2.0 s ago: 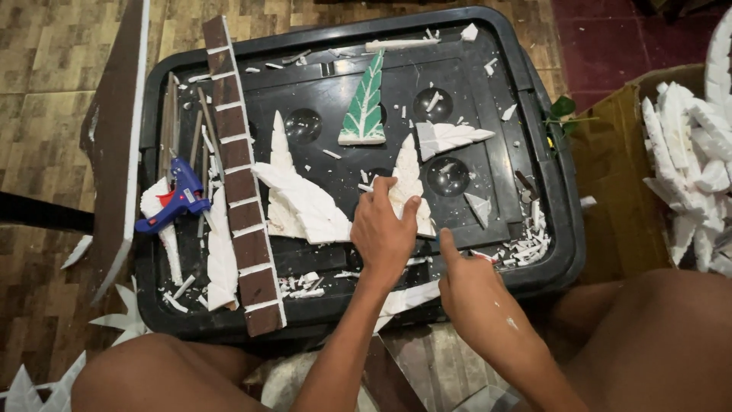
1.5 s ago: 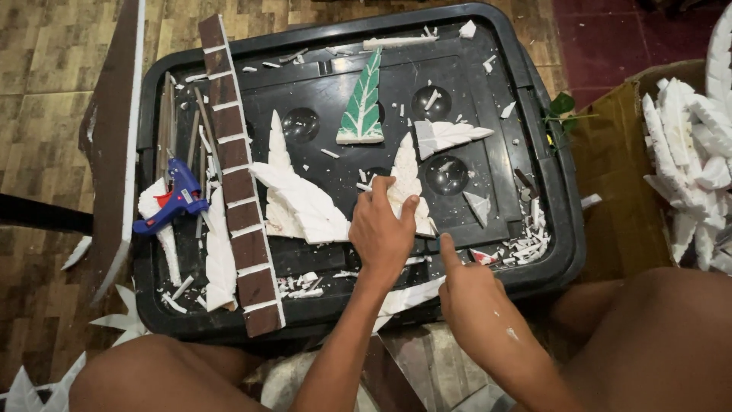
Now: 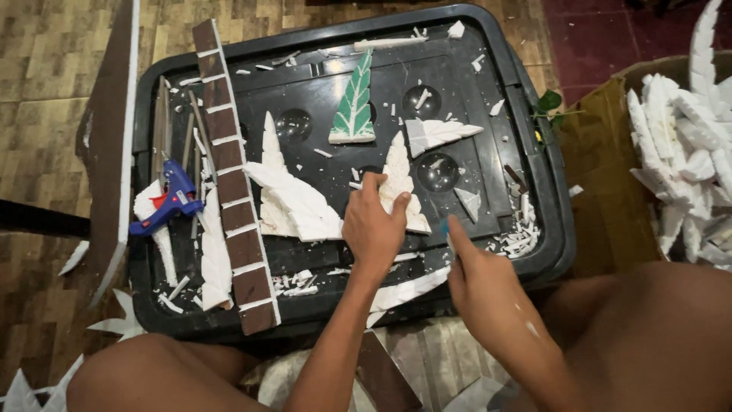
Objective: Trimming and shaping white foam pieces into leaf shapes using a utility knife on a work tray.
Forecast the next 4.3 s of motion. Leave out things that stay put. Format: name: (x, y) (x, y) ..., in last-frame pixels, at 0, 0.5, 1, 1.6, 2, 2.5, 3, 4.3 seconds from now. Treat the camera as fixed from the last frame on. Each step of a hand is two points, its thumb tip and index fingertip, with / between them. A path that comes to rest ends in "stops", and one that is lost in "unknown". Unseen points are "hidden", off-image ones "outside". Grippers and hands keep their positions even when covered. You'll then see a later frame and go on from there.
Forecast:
blue utility knife: (446, 230) (429, 219) (425, 220) (425, 220) (424, 221) (425, 222) (423, 223) (430, 236)
right hand: (460, 273)/(453, 222) (442, 249)/(434, 209) (441, 248)/(433, 210) (442, 252)/(432, 212) (440, 252)/(430, 212) (440, 253)/(432, 213) (438, 253)/(429, 216) (438, 285)/(436, 238)

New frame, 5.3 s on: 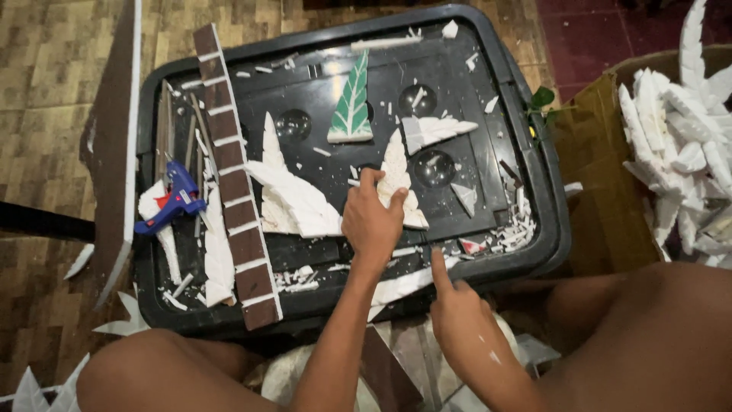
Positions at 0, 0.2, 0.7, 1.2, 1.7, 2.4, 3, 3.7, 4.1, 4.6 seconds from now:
blue utility knife: (435, 247) hidden hidden hidden (451, 139) stops
cream-stained straight foam leaf: (398, 180) (400, 181) (424, 176) (429, 179) (426, 180) (445, 195) (443, 197) (328, 169) (338, 157) (364, 151)
small white foam leaf with grey base: (433, 130) (433, 130) (433, 130) (433, 130) (433, 130) (433, 130) (433, 130) (385, 93) (456, 154) (452, 178)
left hand: (402, 192)/(380, 178) (404, 195)/(384, 175) (431, 199)/(420, 184) (436, 199)/(425, 184) (422, 195)/(424, 183) (439, 207)/(445, 192) (430, 208)/(440, 199) (316, 182)/(318, 174) (339, 183)/(323, 171) (364, 187)/(347, 166)
right hand: (442, 310)/(439, 252) (478, 304)/(471, 248) (441, 211)/(441, 196) (480, 208)/(476, 183) (480, 220)/(458, 222) (477, 209)/(460, 216) (452, 229)/(449, 210) (380, 103)/(404, 89) (447, 160)/(449, 156) (440, 190)/(445, 169)

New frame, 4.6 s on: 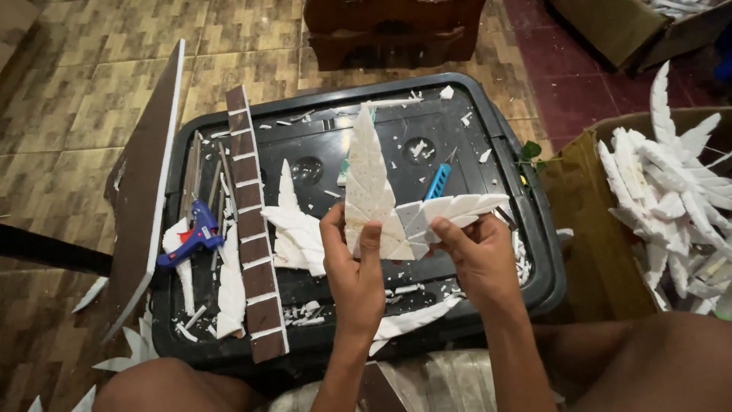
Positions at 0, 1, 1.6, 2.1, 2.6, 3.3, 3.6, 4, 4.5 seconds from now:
cream-stained straight foam leaf: (369, 190) (381, 188) (384, 188) (387, 190) (391, 187) (430, 182) (435, 181) (443, 176) (443, 177)
small white foam leaf with grey base: (448, 215) (454, 217) (459, 225) (459, 229) (461, 229) (474, 230) (480, 234) (486, 236) (486, 239)
large curved white foam leaf: (300, 236) (300, 236) (300, 236) (300, 236) (300, 236) (311, 227) (353, 211) (349, 207) (346, 203)
left hand: (369, 221)/(354, 203) (390, 219)/(365, 199) (385, 219)/(366, 200) (385, 220)/(370, 200) (393, 216)/(381, 197) (330, 242)/(306, 243) (370, 227)/(364, 231) (371, 224)/(366, 227) (366, 219)/(362, 214)
right hand: (437, 226)/(442, 208) (414, 235)/(417, 231) (419, 229)/(412, 252) (420, 242)/(406, 233) (413, 233)/(410, 250) (436, 215)/(429, 227) (438, 226)/(431, 219) (444, 229)/(442, 225) (441, 218)/(438, 219)

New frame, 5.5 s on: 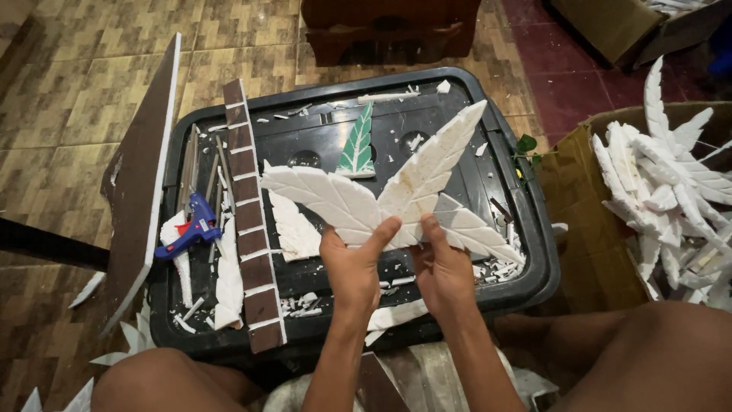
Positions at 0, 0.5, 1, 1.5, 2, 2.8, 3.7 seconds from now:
cream-stained straight foam leaf: (428, 177) (422, 176) (428, 177) (419, 178) (399, 182) (399, 176) (376, 223)
small white foam leaf with grey base: (472, 231) (469, 225) (468, 224) (460, 219) (445, 213) (453, 214) (442, 208)
large curved white foam leaf: (334, 204) (324, 207) (330, 208) (335, 215) (324, 230) (335, 223) (328, 215)
left hand: (404, 226)/(363, 204) (396, 225)/(356, 204) (403, 227)/(361, 208) (407, 223)/(360, 211) (393, 224)/(345, 216) (393, 222)/(349, 220) (326, 221)/(312, 215)
right hand: (430, 221)/(428, 211) (437, 223)/(417, 220) (441, 223)/(419, 214) (433, 216)/(411, 205) (419, 215)/(406, 228) (412, 209)/(401, 227) (419, 211)/(403, 225)

